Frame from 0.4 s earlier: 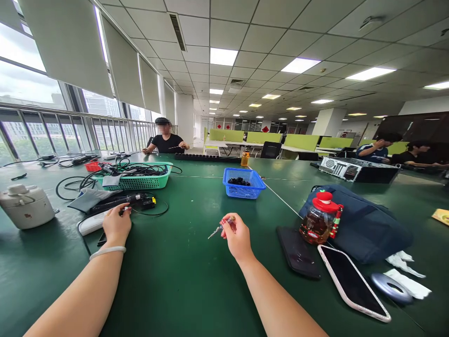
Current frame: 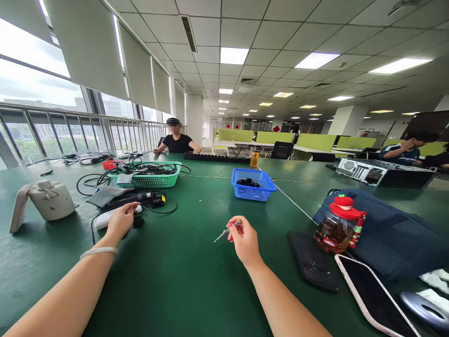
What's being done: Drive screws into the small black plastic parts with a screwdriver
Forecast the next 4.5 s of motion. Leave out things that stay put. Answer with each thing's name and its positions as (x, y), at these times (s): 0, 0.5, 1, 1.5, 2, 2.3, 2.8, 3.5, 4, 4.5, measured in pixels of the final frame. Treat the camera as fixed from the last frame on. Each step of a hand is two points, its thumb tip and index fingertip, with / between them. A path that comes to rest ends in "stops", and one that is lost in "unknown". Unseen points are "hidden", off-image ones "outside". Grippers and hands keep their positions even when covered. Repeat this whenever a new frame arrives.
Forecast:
left hand: (132, 209)/(138, 206) (133, 214)/(142, 206) (136, 219)/(144, 211) (137, 219)/(145, 212) (136, 219)/(145, 212) (137, 220)/(147, 214) (139, 220)/(148, 216) (135, 224)/(147, 216) (141, 219)/(148, 215) (141, 212)/(146, 210)

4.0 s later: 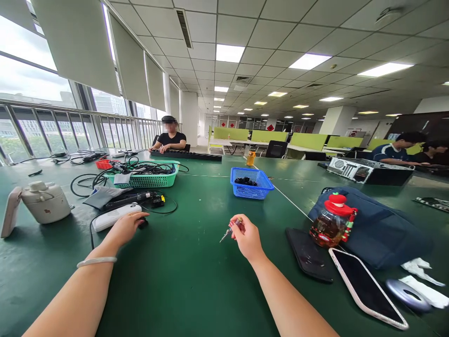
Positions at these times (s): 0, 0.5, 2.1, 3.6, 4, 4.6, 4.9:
left hand: (142, 220)/(149, 215) (143, 212)/(147, 210) (139, 217)/(144, 211) (143, 219)/(145, 215) (134, 226)/(135, 215) (131, 218)/(128, 208) (146, 213)/(145, 203)
right hand: (231, 222)/(231, 224) (231, 222)/(231, 224) (231, 223)/(231, 224) (230, 223)/(230, 225) (231, 221)/(231, 222) (224, 227)/(220, 225) (225, 226)/(221, 224)

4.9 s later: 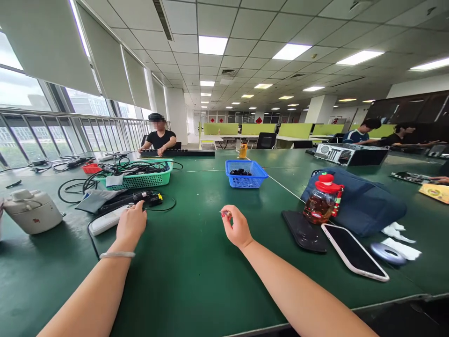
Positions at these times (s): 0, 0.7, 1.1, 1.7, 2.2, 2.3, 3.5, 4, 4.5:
small screwdriver: (227, 214) (228, 213) (228, 213) (228, 215) (227, 212) (231, 208) (236, 223) (227, 238) (224, 239)
small black plastic plug: hidden hidden hidden hidden hidden (178, 210) (222, 225) (219, 224) (217, 223)
left hand: (144, 212)/(142, 202) (144, 218)/(142, 217) (145, 215)/(144, 214) (144, 216)/(143, 217) (154, 214)/(153, 208) (177, 213)/(178, 202) (228, 230)/(230, 227) (227, 230)/(228, 231) (221, 230)/(226, 222)
right hand: (225, 215)/(221, 213) (228, 214)/(225, 212) (228, 214)/(225, 212) (227, 215)/(224, 214) (228, 208)/(226, 209) (233, 200)/(233, 202) (227, 216)/(231, 231) (216, 231)/(227, 242) (213, 236)/(224, 242)

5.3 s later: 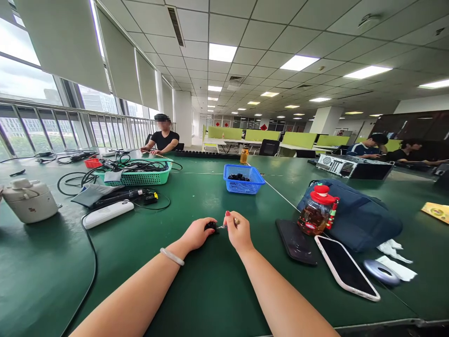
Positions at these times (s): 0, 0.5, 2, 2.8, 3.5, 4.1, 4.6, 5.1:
small screwdriver: (227, 225) (226, 225) (217, 240) (219, 239) (219, 240) (219, 241) (222, 233) (224, 230)
right hand: (228, 212)/(227, 228) (227, 214)/(227, 229) (204, 239)/(213, 245) (211, 233)/(215, 243) (209, 234)/(216, 245) (208, 236)/(215, 246) (215, 227)/(217, 241) (224, 219)/(224, 236)

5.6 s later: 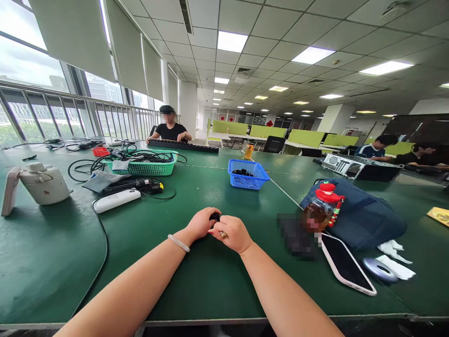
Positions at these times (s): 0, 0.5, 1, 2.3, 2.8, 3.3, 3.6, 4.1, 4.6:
small screwdriver: (222, 232) (234, 211) (231, 209) (233, 207) (229, 209) (226, 208) (234, 208) (231, 208) (237, 204)
left hand: (213, 221)/(220, 215) (215, 222)/(220, 205) (214, 226)/(220, 205) (215, 228)/(221, 217) (216, 228)/(221, 217) (216, 226)/(222, 213) (214, 221)/(220, 210) (209, 212)/(208, 214) (218, 222)/(223, 218)
right hand: (210, 229)/(219, 236) (235, 202)/(232, 214) (232, 204)/(228, 208) (238, 203)/(237, 196) (230, 207)/(229, 202) (227, 208)/(224, 201) (238, 202)/(241, 197) (232, 206)/(229, 208) (244, 201)/(243, 202)

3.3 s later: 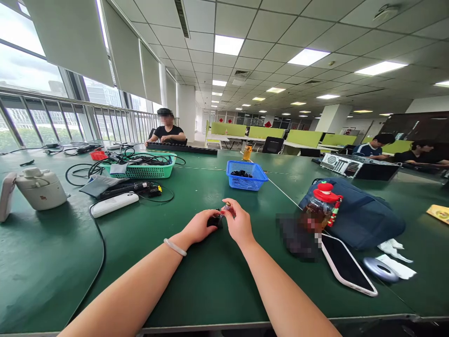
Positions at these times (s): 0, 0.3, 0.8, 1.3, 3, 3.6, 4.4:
small screwdriver: (224, 210) (232, 209) (229, 210) (235, 206) (232, 210) stops
small black plastic plug: (214, 221) (213, 219) (213, 220) hidden hidden (133, 206) (135, 206)
left hand: (215, 228)/(221, 215) (212, 223)/(219, 212) (208, 214)/(206, 216) (216, 224)/(222, 220) unknown
right hand: (225, 210)/(222, 203) (236, 204)/(239, 199) (230, 208)/(227, 210) (242, 203)/(241, 204) (237, 205)/(236, 207) stops

